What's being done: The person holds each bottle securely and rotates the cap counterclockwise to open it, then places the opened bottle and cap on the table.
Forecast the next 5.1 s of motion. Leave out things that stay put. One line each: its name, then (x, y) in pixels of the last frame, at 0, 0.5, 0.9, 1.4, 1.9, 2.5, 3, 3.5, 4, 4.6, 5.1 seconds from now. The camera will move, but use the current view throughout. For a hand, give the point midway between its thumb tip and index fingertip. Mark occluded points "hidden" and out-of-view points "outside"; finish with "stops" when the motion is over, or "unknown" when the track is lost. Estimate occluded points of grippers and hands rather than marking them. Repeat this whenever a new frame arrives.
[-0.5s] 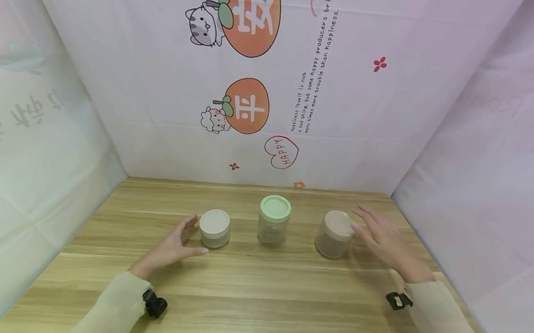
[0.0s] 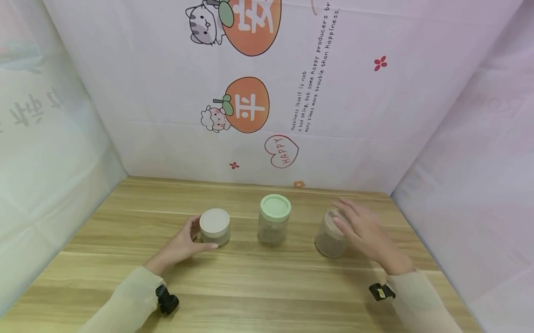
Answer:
right hand: (339, 210) (316, 204) (292, 200) (256, 204) (227, 222) (215, 223) stops

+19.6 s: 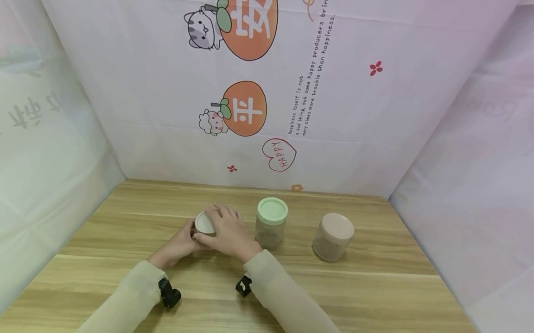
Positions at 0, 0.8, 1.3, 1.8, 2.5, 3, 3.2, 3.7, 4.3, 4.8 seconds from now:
white jar lid: (209, 223) (209, 223) (209, 222) (209, 222) (207, 230) (208, 236) (207, 242) (208, 254) (209, 273) (204, 276)
right hand: (204, 222) (206, 221) (207, 220) (205, 220) (205, 228) (206, 237) (206, 240) (209, 254) (213, 270) (210, 273)

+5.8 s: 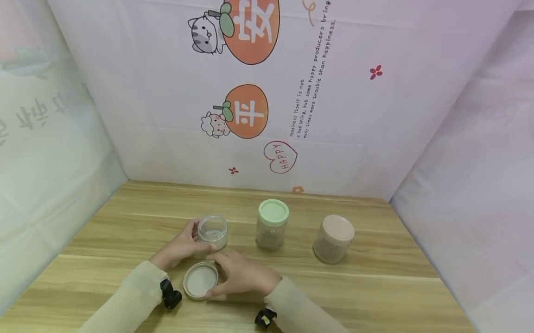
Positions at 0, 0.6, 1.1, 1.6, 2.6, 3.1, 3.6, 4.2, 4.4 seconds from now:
left hand: (215, 233) (214, 229) (217, 216) (241, 208) (272, 219) stops
right hand: (210, 276) (226, 258) (239, 240) (257, 218) (275, 207) stops

